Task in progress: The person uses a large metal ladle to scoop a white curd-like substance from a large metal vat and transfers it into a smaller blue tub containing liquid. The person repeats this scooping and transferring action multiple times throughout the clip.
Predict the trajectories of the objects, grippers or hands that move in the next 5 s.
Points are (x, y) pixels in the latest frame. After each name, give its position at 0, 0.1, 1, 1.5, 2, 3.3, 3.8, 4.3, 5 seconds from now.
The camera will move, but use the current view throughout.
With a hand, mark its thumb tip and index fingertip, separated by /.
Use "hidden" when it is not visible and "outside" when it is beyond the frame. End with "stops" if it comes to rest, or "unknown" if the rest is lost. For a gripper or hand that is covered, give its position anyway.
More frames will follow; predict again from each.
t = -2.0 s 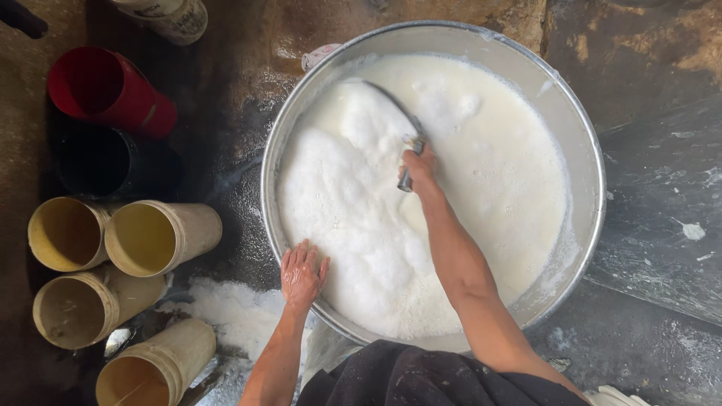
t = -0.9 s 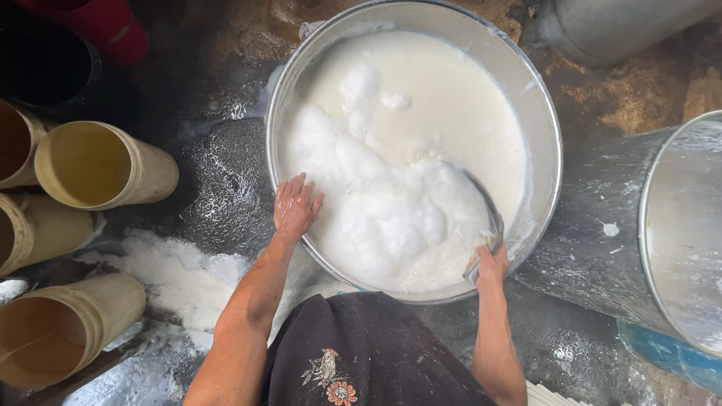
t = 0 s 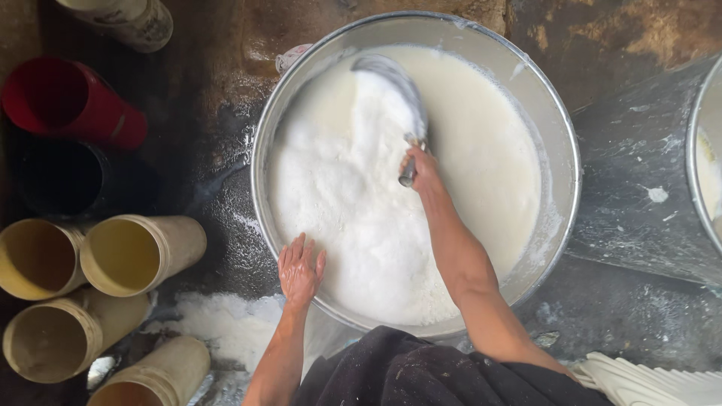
large metal ladle: (400, 96) (379, 92) (458, 185) (487, 220) (411, 124) (487, 206) (453, 182) (368, 98) (405, 176)
right hand: (407, 148)/(410, 147) (395, 140)/(399, 131) (479, 220)/(500, 190) (488, 270)/(498, 259) (418, 177)/(422, 171) (503, 252)/(521, 226) (452, 235)/(454, 236) (387, 144)/(394, 135) (432, 203)/(445, 172)

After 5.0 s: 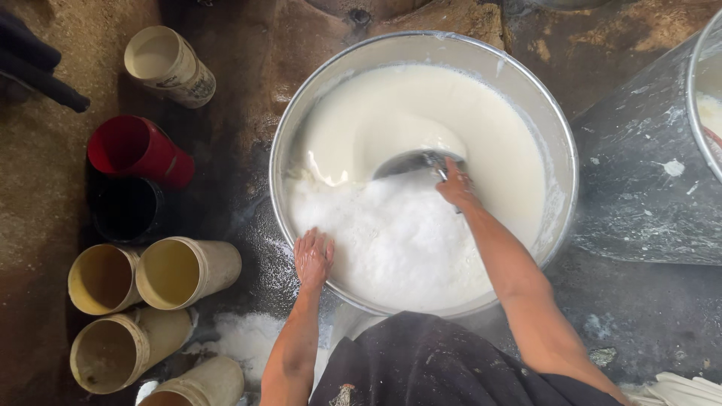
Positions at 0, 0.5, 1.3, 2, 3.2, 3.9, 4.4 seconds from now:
large metal ladle: (413, 165) (502, 195) (379, 98) (410, 161) (415, 122) (371, 160) (432, 202)
left hand: (331, 243)/(323, 236) (331, 237)/(324, 231) (329, 238)/(321, 231) (330, 239)/(324, 233) (329, 238)/(323, 232) (332, 239)/(326, 233) (345, 238)/(341, 229)
right hand: (441, 187)/(450, 157) (512, 241)/(523, 228) (398, 139)/(402, 131) (438, 181)/(445, 154) (424, 167)/(426, 167) (394, 179)/(404, 155) (437, 225)/(456, 200)

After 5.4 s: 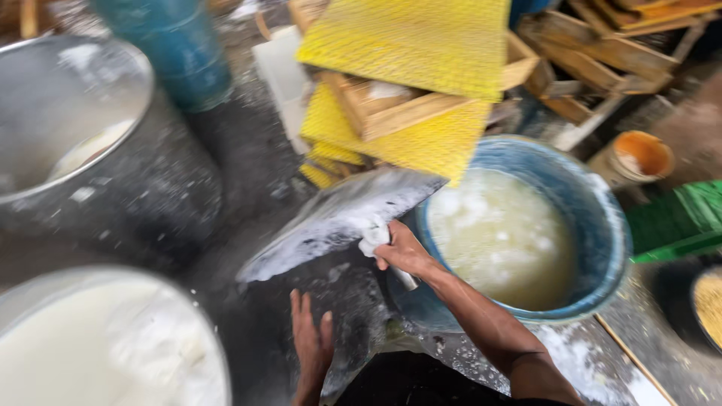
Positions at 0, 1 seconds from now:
large metal ladle: (342, 221) (538, 217)
left hand: (327, 314)/(306, 295) (488, 235)/(482, 221)
right hand: (377, 249)/(373, 239) (508, 246)/(504, 251)

